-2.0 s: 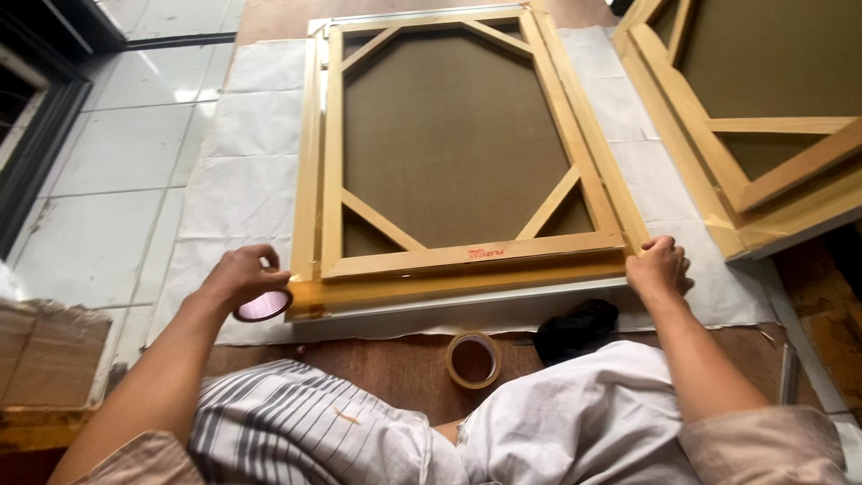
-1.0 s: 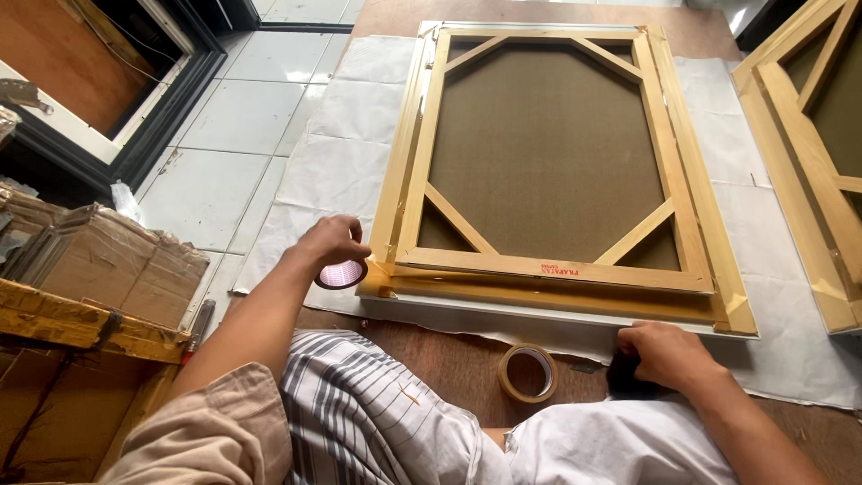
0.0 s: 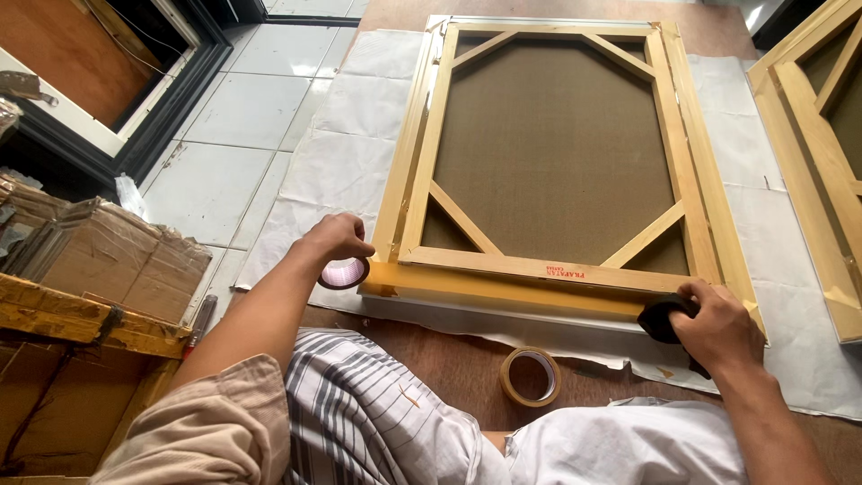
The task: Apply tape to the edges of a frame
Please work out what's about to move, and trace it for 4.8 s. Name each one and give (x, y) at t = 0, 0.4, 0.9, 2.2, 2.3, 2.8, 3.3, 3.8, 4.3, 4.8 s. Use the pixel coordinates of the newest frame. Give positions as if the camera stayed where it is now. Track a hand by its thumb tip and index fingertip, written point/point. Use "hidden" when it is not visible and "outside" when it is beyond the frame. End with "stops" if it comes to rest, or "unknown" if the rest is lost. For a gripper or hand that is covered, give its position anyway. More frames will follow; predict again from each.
black cloth: (665, 318) (680, 308) (672, 319) (671, 318) (672, 318) (671, 318) (476, 299) (555, 307) (640, 323) (728, 322)
left hand: (366, 251)/(360, 246) (378, 250)/(370, 239) (363, 245)/(359, 238) (372, 246)/(362, 238) (367, 243)/(360, 236) (372, 251)/(363, 243) (387, 252)/(372, 239) (386, 253)/(366, 242) (360, 242)/(350, 237) (357, 242)/(345, 242)
right hand: (681, 313)/(681, 300) (701, 314)/(704, 292) (698, 325)/(683, 308) (696, 322)/(680, 300) (697, 322)/(682, 299) (694, 322)/(682, 299) (485, 310)/(470, 282) (567, 306)/(542, 294) (646, 330)/(646, 302) (722, 321)/(735, 313)

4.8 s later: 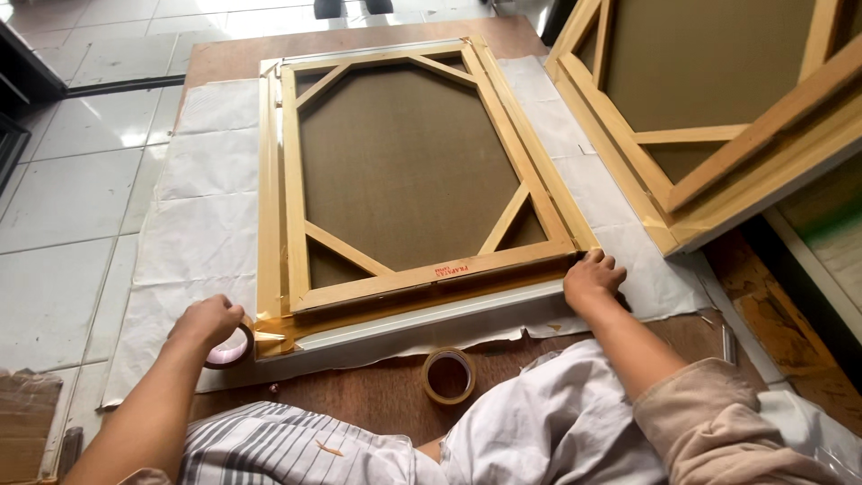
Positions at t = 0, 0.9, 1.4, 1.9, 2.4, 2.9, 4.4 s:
brown tape roll with purple core: (229, 346) (219, 344) (219, 346) (207, 346) (216, 356) (213, 348) (201, 325)
black cloth: (587, 269) (291, 329) (286, 347) (327, 390) stops
small metal cutter blade: hidden hidden hidden hidden (492, 350) hidden (276, 352)
left hand: (240, 308)/(229, 312) (239, 328)/(226, 313) (234, 322)/(228, 313) (436, 374)/(456, 340) (269, 314)/(254, 288) (251, 345)/(250, 314) (227, 335)/(233, 313)
right hand: (584, 270)/(592, 260) (292, 337)/(273, 318) (277, 357)/(269, 330) (503, 364)/(501, 352) (501, 353)/(499, 354) (493, 352)/(495, 352) (271, 357)/(277, 350)

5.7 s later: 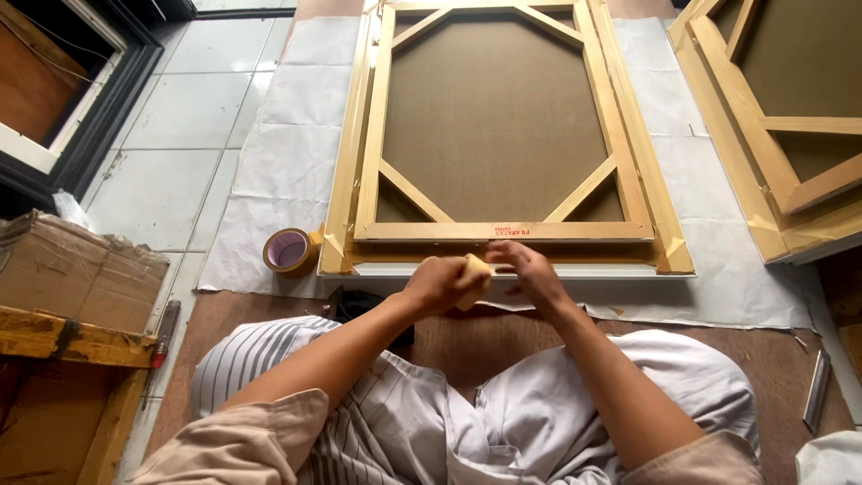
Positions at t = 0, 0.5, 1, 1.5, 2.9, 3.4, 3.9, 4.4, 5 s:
tan tape roll: (470, 280) (489, 257) (397, 240) (310, 261) (309, 261) (310, 260) (311, 259) (310, 262) (303, 264)
left hand: (485, 272)/(468, 284) (486, 281)/(494, 260) (396, 253)/(410, 220) (334, 238)/(326, 237) (348, 249)/(343, 242) (350, 249)/(336, 244) (342, 249)/(337, 240) (344, 254)/(336, 246) (340, 258)/(316, 248)
right hand: (506, 242)/(489, 243) (480, 261)/(495, 240) (626, 210)/(623, 211) (669, 258)/(680, 250) (672, 260)/(677, 266) (674, 260)/(677, 267) (673, 259)/(678, 268) (673, 260)/(678, 267) (663, 249)/(695, 258)

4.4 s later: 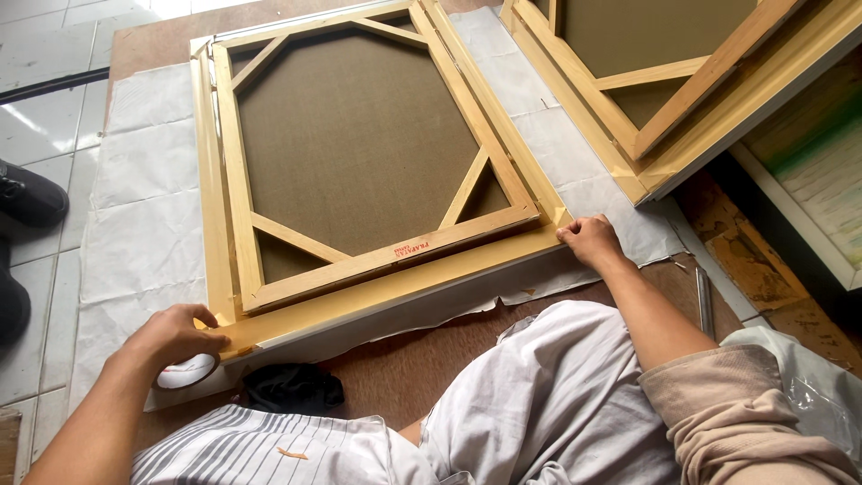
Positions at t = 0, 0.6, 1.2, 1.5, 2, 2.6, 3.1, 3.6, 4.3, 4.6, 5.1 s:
tan tape roll: (187, 365) (178, 372) (177, 374) (177, 375) (187, 372) (194, 366) (198, 361) (199, 366) (219, 360) (220, 359) (211, 364)
black cloth: (292, 389) (292, 389) (292, 389) (292, 389) (292, 389) (472, 250) (243, 337) (464, 257) (545, 225) (584, 225) (528, 242)
left hand: (227, 342)/(217, 334) (223, 348)/(193, 346) (217, 348)/(204, 346) (219, 355)/(203, 349) (227, 352)/(211, 340) (230, 349)/(210, 330) (221, 338)/(215, 327) (217, 347)/(205, 328) (247, 345)/(221, 329) (250, 344)/(228, 331) (243, 353)/(233, 343)
right hand: (559, 232)/(566, 236) (549, 223)/(577, 222) (562, 229)/(583, 223) (561, 229)/(582, 222) (407, 288)/(406, 274) (485, 275)/(480, 247) (261, 356)/(247, 331) (470, 280)/(469, 276) (543, 246)/(545, 240) (561, 226)/(565, 218) (516, 257)/(526, 248)

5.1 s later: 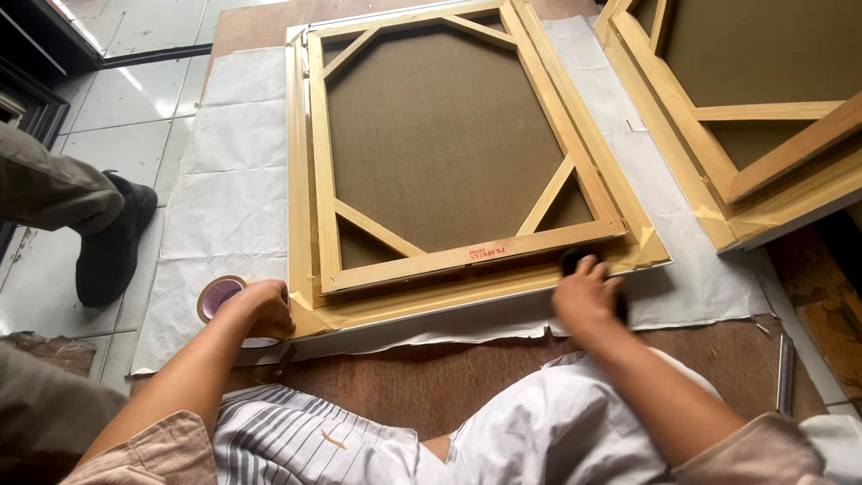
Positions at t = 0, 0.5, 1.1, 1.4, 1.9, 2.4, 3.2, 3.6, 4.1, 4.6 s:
tan tape roll: (260, 338) (259, 336) (259, 335) (261, 338) (264, 335) (259, 334) (267, 335) (264, 334) (270, 333) (273, 320)
black cloth: (587, 273) (413, 297) (621, 284) (634, 269) (646, 250) (406, 308) (215, 431) stops
small metal cutter blade: (285, 357) (285, 357) (285, 357) (285, 357) (285, 357) (285, 357) (285, 357) (299, 336) (317, 306) (316, 307)
left hand: (289, 334)/(282, 322) (288, 329)/(281, 308) (294, 333)/(284, 311) (295, 336)/(286, 313) (295, 336)/(284, 311) (294, 333)/(285, 321) (286, 338)/(285, 321) (288, 336)/(280, 322) (299, 333)/(279, 306) (301, 324)/(295, 304)
right hand: (572, 287)/(584, 280) (424, 328)/(417, 303) (610, 308)/(611, 298) (625, 288)/(633, 277) (642, 273)/(644, 265) (423, 322)/(411, 296) (273, 376)/(299, 366) (307, 353)/(315, 350) (307, 321)/(323, 309) (309, 312)/(317, 316)

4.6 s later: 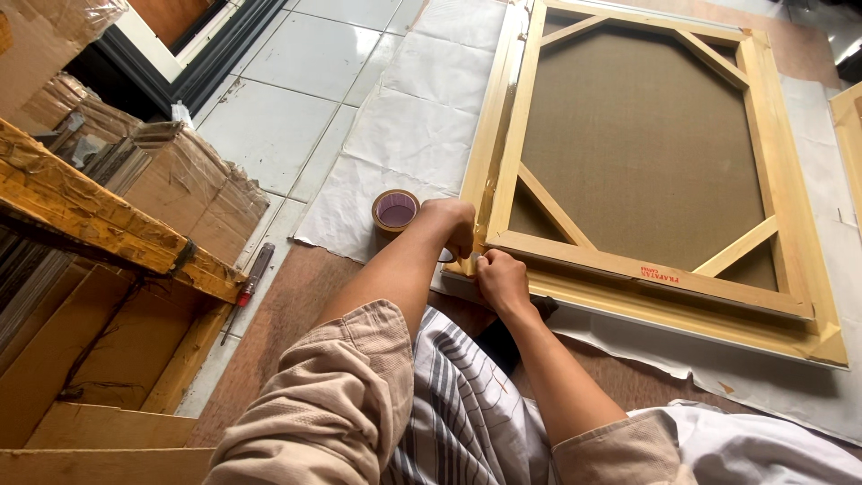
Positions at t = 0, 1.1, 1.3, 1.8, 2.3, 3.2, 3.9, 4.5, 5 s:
tan tape roll: (448, 252) (428, 245) (388, 275) (403, 280) (411, 264) stops
black cloth: (508, 339) (508, 339) (508, 339) (508, 339) (696, 297) (549, 262) outside (773, 354) (775, 325)
small metal cutter blade: (478, 257) (493, 276) (545, 281) (574, 323) (603, 366) stops
left hand: (469, 266)/(462, 247) (441, 252)/(435, 239) (383, 285)/(395, 207) (427, 303)/(392, 274) (447, 245)/(420, 210) (435, 260)/(466, 246) (518, 281)/(535, 240) (523, 272)/(537, 249) (518, 275)/(530, 249)
right hand: (478, 260)/(476, 266) (498, 279)/(497, 280) (548, 288)/(546, 280) (593, 359)/(610, 348) (647, 300)/(653, 285) (501, 282)/(484, 262) (791, 343)/(807, 332) (678, 312)/(677, 310) (734, 324)/(722, 308)

